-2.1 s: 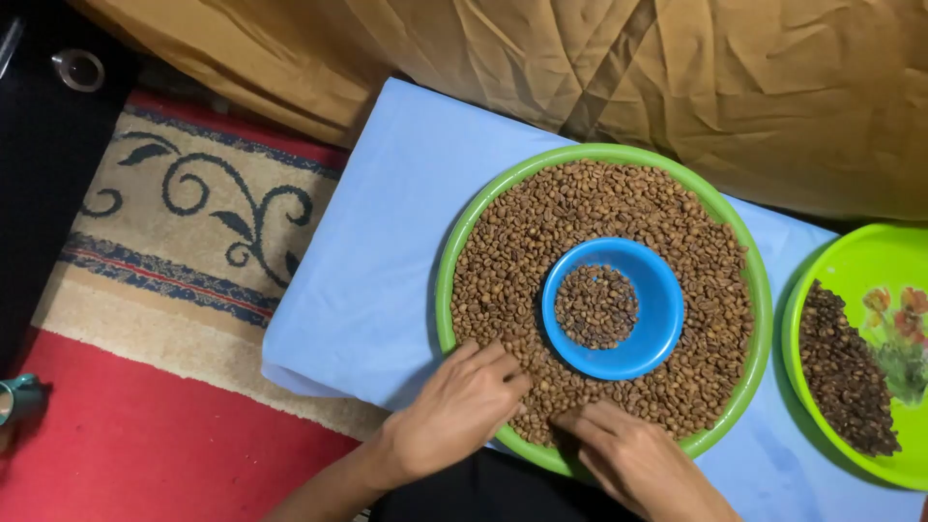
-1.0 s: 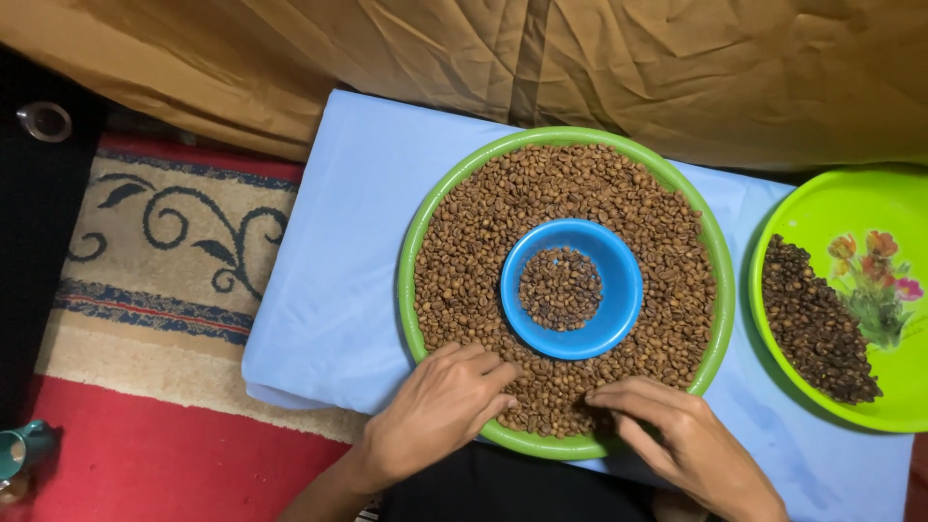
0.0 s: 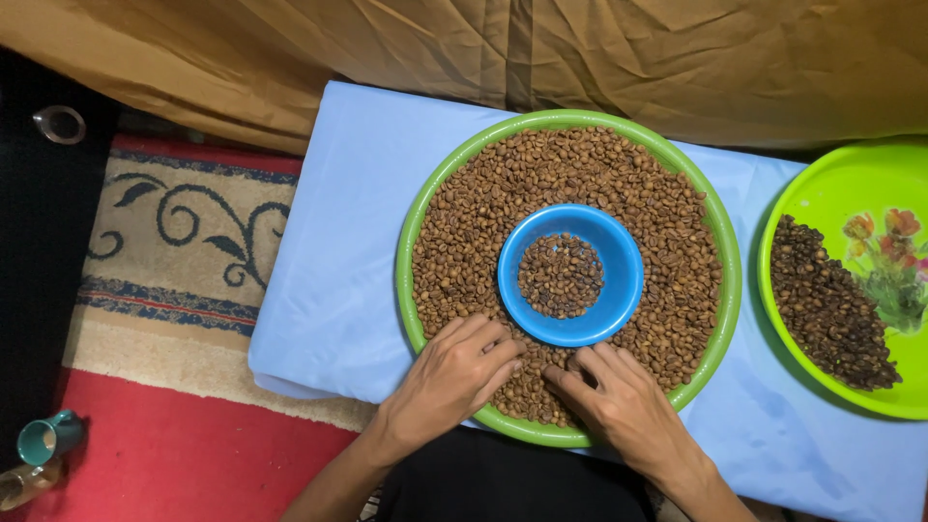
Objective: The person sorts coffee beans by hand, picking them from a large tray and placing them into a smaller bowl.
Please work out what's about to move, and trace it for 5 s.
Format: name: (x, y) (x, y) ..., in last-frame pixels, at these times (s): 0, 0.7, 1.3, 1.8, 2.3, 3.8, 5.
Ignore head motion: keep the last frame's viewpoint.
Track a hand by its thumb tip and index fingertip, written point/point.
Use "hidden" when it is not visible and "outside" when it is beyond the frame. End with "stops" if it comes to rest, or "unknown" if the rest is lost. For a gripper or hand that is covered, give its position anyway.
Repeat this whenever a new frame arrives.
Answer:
brown coffee bean: hidden hidden (581, 373) (579, 320) hidden hidden hidden
left hand: (511, 362)/(517, 351) (494, 351)/(496, 339) (501, 379)/(500, 373) (518, 390)/(519, 377) (551, 313)/(554, 285) (517, 389)/(539, 370) (480, 391)/(496, 379)
right hand: (565, 393)/(550, 370) (564, 387)/(562, 368) (579, 378)/(584, 370) (585, 335)/(586, 315) (629, 369)/(628, 355) (570, 391)/(569, 372) (566, 399)/(574, 386)

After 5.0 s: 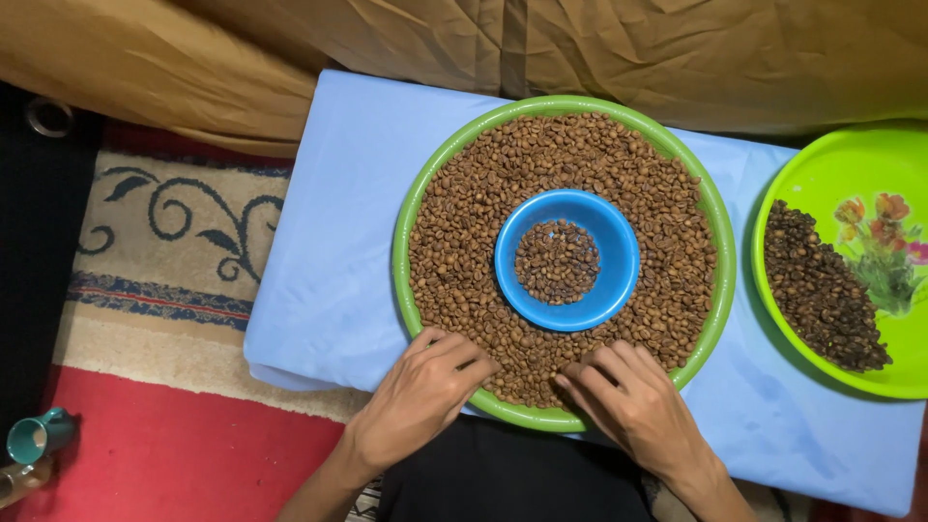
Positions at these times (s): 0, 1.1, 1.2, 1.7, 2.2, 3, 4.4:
left hand: (477, 380)/(492, 369) (505, 366)/(493, 357) (500, 359)/(493, 351) (480, 369)/(488, 358) (450, 360)/(459, 344) (452, 341)/(461, 316) (464, 324)/(465, 312)
right hand: (562, 386)/(569, 373) (566, 384)/(563, 360) (556, 376)/(550, 341) (543, 381)/(534, 347) (520, 402)/(513, 374) (545, 343)/(529, 313) (571, 309)/(564, 281)

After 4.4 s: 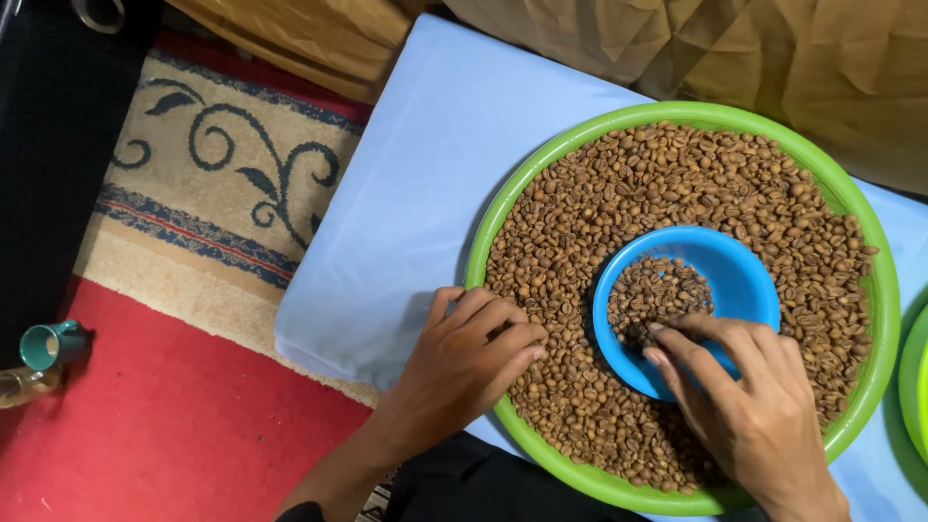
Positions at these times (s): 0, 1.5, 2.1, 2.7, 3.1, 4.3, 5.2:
left hand: (536, 354)/(540, 340) (543, 351)/(564, 330) (545, 335)/(549, 319) (520, 328)/(520, 304) (518, 314)/(525, 301) (522, 320)/(527, 308) (507, 328)/(511, 316)
right hand: (659, 360)/(662, 328) (670, 368)/(668, 333) (663, 384)/(662, 350) (595, 367)/(591, 333) (581, 336)/(575, 302) (555, 338)/(563, 315) (651, 397)/(666, 371)

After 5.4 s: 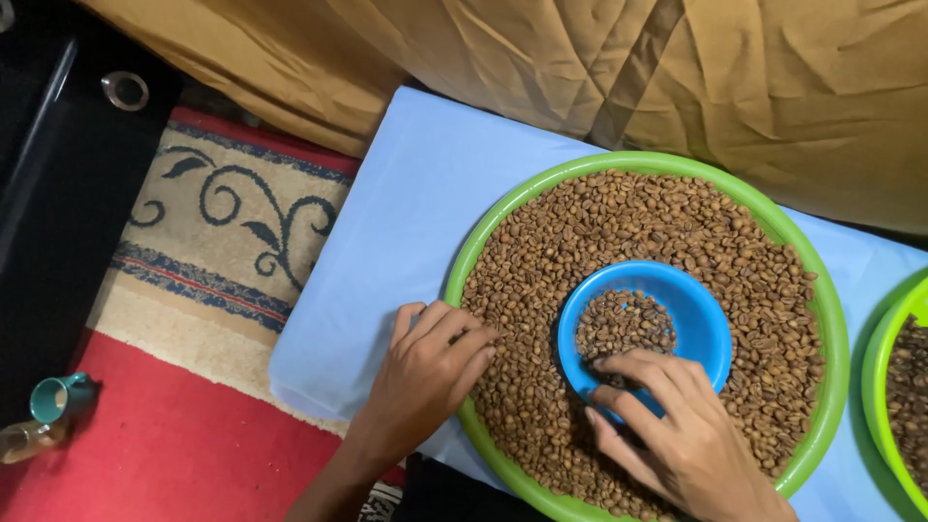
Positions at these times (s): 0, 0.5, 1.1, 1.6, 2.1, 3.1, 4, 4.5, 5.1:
left hand: (490, 352)/(497, 335) (492, 348)/(502, 329) (506, 370)/(510, 360) (578, 389)/(584, 375) (572, 428)/(561, 413) (612, 469)/(640, 415) (596, 467)/(606, 426) stops
right hand: (591, 426)/(596, 395) (577, 421)/(572, 387) (602, 403)/(600, 371) (692, 407)/(688, 357) (716, 496)/(720, 472) (674, 464)/(673, 444) (681, 468)/(683, 453) (688, 461)/(679, 429) (650, 464)/(650, 440)

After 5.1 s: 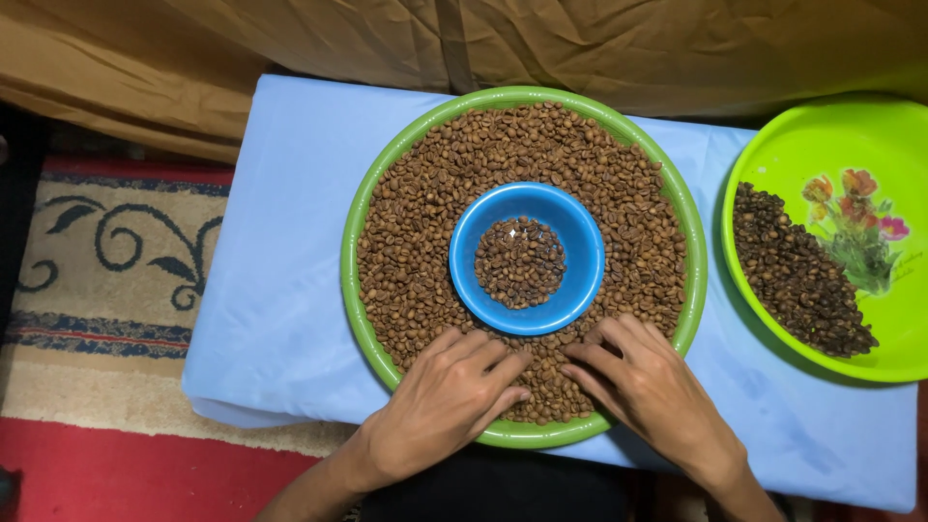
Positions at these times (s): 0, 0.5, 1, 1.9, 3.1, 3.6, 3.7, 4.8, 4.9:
left hand: (520, 390)/(523, 355) (519, 388)/(525, 351) (521, 388)/(524, 354) (518, 401)/(523, 383) (493, 390)/(498, 369) (490, 388)/(496, 367) (487, 387)/(495, 365) (492, 379)/(490, 374) (490, 377)/(484, 374)
right hand: (571, 374)/(568, 354) (600, 357)/(589, 325) (579, 365)/(578, 349) (570, 383)/(569, 365) (547, 409)/(533, 383) (534, 390)/(529, 363) (535, 394)/(531, 368) (585, 356)/(589, 329) (585, 354)/(588, 327)

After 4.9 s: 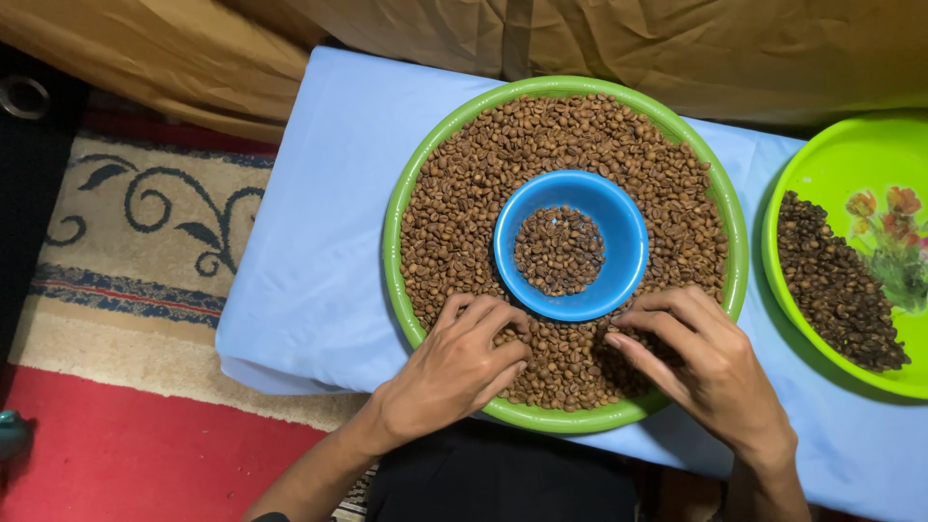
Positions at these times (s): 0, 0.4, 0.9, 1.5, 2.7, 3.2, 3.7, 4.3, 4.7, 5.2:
left hand: (518, 365)/(512, 361) (518, 379)/(517, 366) (511, 371)/(515, 363) (525, 364)/(533, 352) (510, 341)/(501, 334) (497, 388)/(506, 364) (477, 390)/(493, 380) (478, 382)/(497, 365) (458, 341)/(473, 327) (463, 339)/(468, 326)
right hand: (617, 349)/(622, 322) (620, 352)/(623, 327) (618, 352)/(622, 325) (610, 338)/(609, 317) (599, 360)/(601, 347) (591, 389)/(572, 352) (577, 388)/(565, 355) (542, 415)/(527, 385) (543, 379)/(533, 347) (569, 390)/(545, 354)

